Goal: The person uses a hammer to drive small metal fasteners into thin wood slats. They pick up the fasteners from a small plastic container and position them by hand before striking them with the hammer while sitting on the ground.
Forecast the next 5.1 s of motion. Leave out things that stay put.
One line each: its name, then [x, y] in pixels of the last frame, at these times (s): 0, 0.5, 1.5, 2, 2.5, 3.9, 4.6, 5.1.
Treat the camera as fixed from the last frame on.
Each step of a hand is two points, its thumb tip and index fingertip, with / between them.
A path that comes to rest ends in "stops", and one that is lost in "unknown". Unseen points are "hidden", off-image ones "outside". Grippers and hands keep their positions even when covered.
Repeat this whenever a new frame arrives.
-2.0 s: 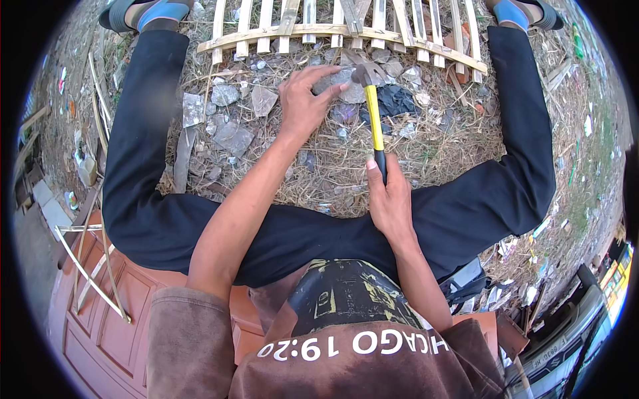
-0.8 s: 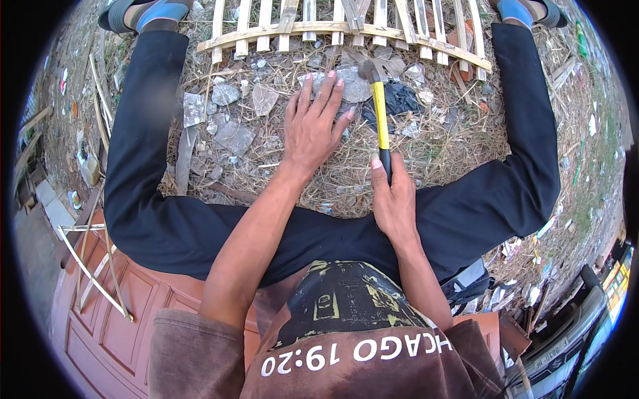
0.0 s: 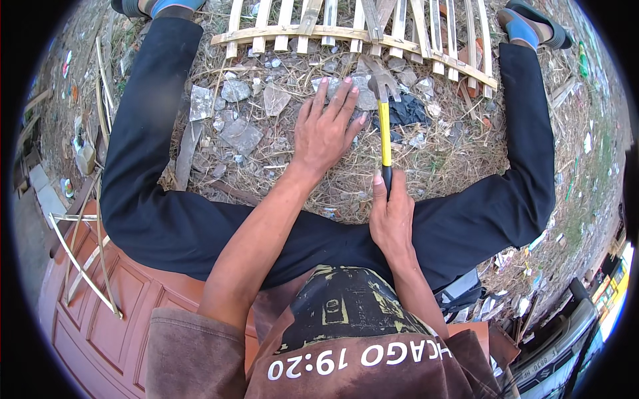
claw hammer with yellow and black handle: [385, 132] [380, 136] [389, 133] [389, 132] [380, 132] [412, 128] [406, 128] [413, 128]
left hand: [360, 120]/[354, 90] [360, 121]/[352, 89] [364, 124]/[355, 89] [364, 122]/[354, 87] [362, 123]/[354, 88] [147, 76]/[129, 90] [180, 67]/[145, 65] [183, 53]/[154, 63]
right hand: [376, 176]/[383, 180] [374, 177]/[381, 181] [379, 175]/[385, 177] [379, 176]/[384, 178] [374, 175]/[381, 179] [395, 165]/[394, 177] [393, 165]/[390, 171] [396, 163]/[395, 171]

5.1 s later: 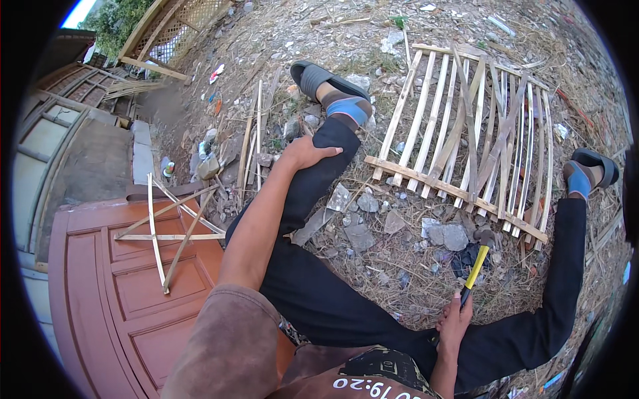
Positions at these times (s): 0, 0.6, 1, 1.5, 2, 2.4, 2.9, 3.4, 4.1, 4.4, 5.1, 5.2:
claw hammer with yellow and black handle: [476, 268] [471, 265] [477, 268] [471, 267] [471, 267] [471, 267] [472, 268] [472, 266] [472, 267] [471, 267] [464, 268] [463, 266]
left hand: [339, 153]/[310, 143] [335, 186]/[321, 164] [419, 224]/[428, 215] [421, 222]/[439, 218] [419, 221]/[450, 219] [424, 222]/[439, 206] [440, 245]/[453, 230] [433, 252]/[443, 230] [439, 270]/[441, 234] stops

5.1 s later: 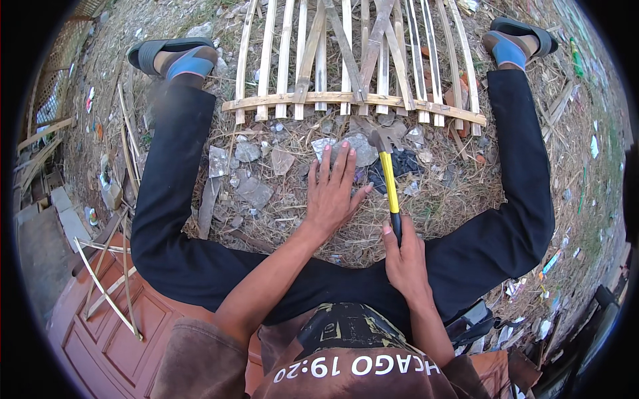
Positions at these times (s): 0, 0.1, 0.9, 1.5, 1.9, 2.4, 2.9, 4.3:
claw hammer with yellow and black handle: [389, 183] [387, 181] [404, 165] [407, 162] [404, 163] [409, 161] [405, 162] [409, 156]
left hand: [367, 188]/[351, 151] [367, 188]/[352, 151] [369, 179]/[352, 147] stops
right hand: [385, 226]/[392, 226] [389, 228]/[397, 227] [423, 189]/[433, 186] stops

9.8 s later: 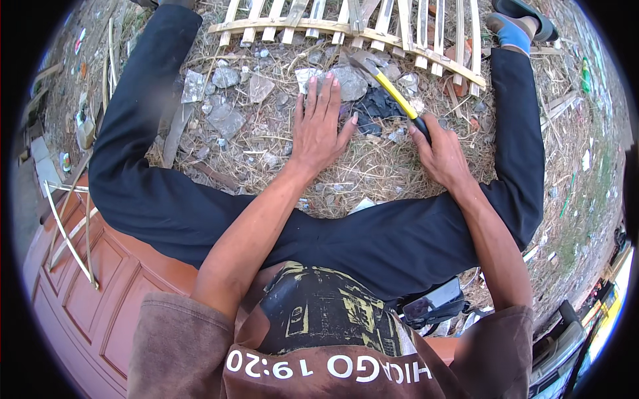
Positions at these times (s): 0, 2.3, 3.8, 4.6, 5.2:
claw hammer with yellow and black handle: [394, 94] [394, 106] [397, 103] [393, 109] [391, 110]
left hand: [352, 119]/[335, 82] [339, 82]/[323, 69] stops

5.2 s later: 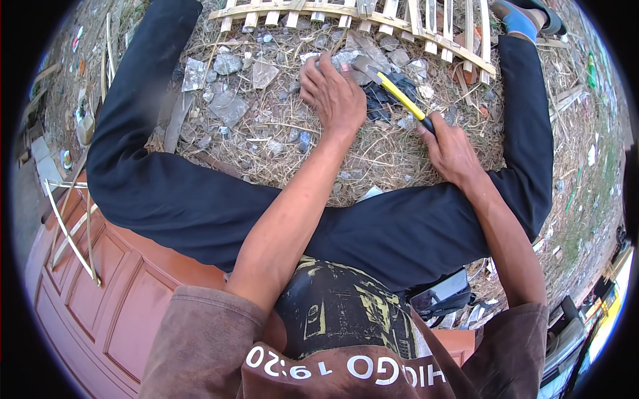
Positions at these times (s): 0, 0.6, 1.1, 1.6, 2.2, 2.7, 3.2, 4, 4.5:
claw hammer with yellow and black handle: [400, 96] [416, 82] [414, 83] [413, 83] [399, 92] [405, 89] [397, 92] [396, 91] [405, 87]
left hand: [346, 68]/[328, 54] [346, 66]/[328, 54] [359, 86]/[334, 60] [371, 99]/[346, 66] stops

